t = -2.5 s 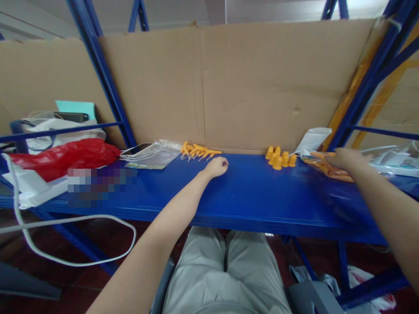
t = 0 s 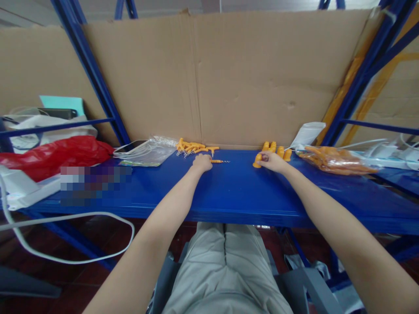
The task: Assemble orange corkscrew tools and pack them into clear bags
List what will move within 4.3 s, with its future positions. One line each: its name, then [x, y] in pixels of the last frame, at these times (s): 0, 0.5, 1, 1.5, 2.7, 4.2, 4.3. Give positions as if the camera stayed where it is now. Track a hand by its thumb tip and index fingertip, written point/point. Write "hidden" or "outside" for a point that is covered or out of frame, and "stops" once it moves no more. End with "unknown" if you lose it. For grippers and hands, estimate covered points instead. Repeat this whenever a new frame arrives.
orange T-handle corkscrew: [216, 161] [222, 157] [227, 158] stops
orange plastic corkscrew sleeve: [258, 160] [254, 160] [251, 158] [247, 158] stops
left hand: [209, 164]/[211, 159] [217, 163]/[216, 158] [220, 163]/[221, 156] [224, 163]/[226, 156] [225, 163]/[226, 154] [229, 164]/[228, 156] [230, 164]/[228, 156]
right hand: [256, 162]/[254, 157] [253, 163]/[250, 160] [253, 161]/[251, 157] [250, 161]/[247, 155] [246, 153]/[247, 156] [246, 155]/[248, 157] [245, 160]/[246, 155]

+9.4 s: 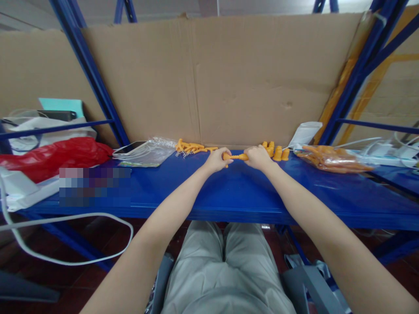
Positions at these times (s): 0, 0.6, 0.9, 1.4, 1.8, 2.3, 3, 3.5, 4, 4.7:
orange T-handle corkscrew: [231, 157] [231, 159] [231, 160] [230, 158] [231, 158] [233, 159] [231, 158] [229, 158] [222, 157] [247, 153]
orange plastic corkscrew sleeve: [244, 157] [242, 157] [242, 158] [242, 158] [243, 158] [244, 161] [242, 160] [240, 160] [233, 162] [249, 159]
left hand: [232, 161]/[230, 156] [233, 162]/[230, 158] [234, 164]/[230, 159] [232, 162]/[227, 145] [232, 163]/[231, 145] [231, 164]/[232, 146] [230, 162]/[230, 148] [231, 161]/[228, 148] [219, 157]/[215, 148] [217, 159]/[217, 150]
right hand: [245, 157]/[245, 156] [242, 152]/[242, 154] [242, 154]/[242, 155] [242, 157]/[243, 157] [242, 158]/[244, 158] [241, 160]/[242, 161] [240, 160]/[241, 160] [238, 161]/[239, 160] [233, 165]/[231, 159] [247, 161]/[249, 157]

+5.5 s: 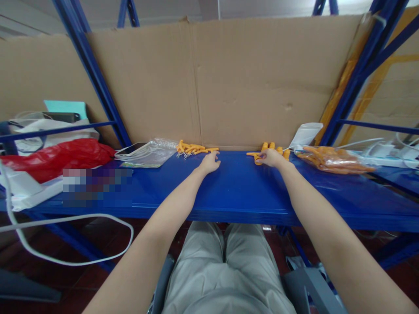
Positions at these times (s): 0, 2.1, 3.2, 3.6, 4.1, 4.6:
orange T-handle corkscrew: [213, 150] [213, 150] [215, 154] [224, 159] [226, 166] [228, 165]
left hand: [218, 162]/[220, 153] [220, 165]/[220, 160] [224, 163]/[225, 162] [225, 160]/[229, 154] [219, 165]/[221, 165] [224, 166]/[223, 166]

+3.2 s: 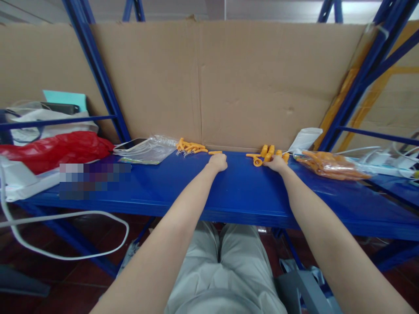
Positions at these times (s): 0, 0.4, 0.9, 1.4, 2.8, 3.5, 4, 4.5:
orange T-handle corkscrew: [215, 154] [223, 160] [225, 166] [228, 166] [229, 158] [225, 160] stops
orange plastic corkscrew sleeve: [268, 157] [267, 157] [267, 158] [266, 155] [250, 159] [243, 160] [238, 156] [239, 157]
left hand: [223, 163]/[225, 163] [224, 160]/[229, 155] [218, 165]/[220, 165] [224, 167]/[222, 166] [223, 160]/[224, 160] [221, 162]/[222, 160] [224, 161]/[222, 159] [224, 161]/[223, 157]
right hand: [263, 162]/[265, 162] [263, 163]/[264, 163] [261, 163]/[262, 160] [263, 161]/[265, 162] [251, 162]/[249, 159] [247, 162]/[242, 159] [240, 158]/[237, 150] [239, 152]/[239, 155]

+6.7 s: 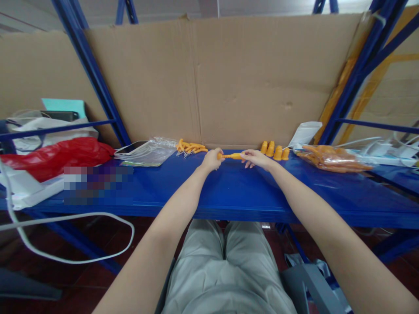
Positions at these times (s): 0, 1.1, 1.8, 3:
orange T-handle corkscrew: [225, 156] [236, 155] [244, 153] [244, 153]
orange plastic corkscrew sleeve: [238, 156] [246, 161] stops
left hand: [224, 159]/[223, 155] [248, 162]/[246, 161] [253, 163]/[250, 152] unknown
right hand: [238, 154]/[239, 157] [252, 148]/[250, 153] [260, 157]/[255, 156] [257, 161]/[252, 160]

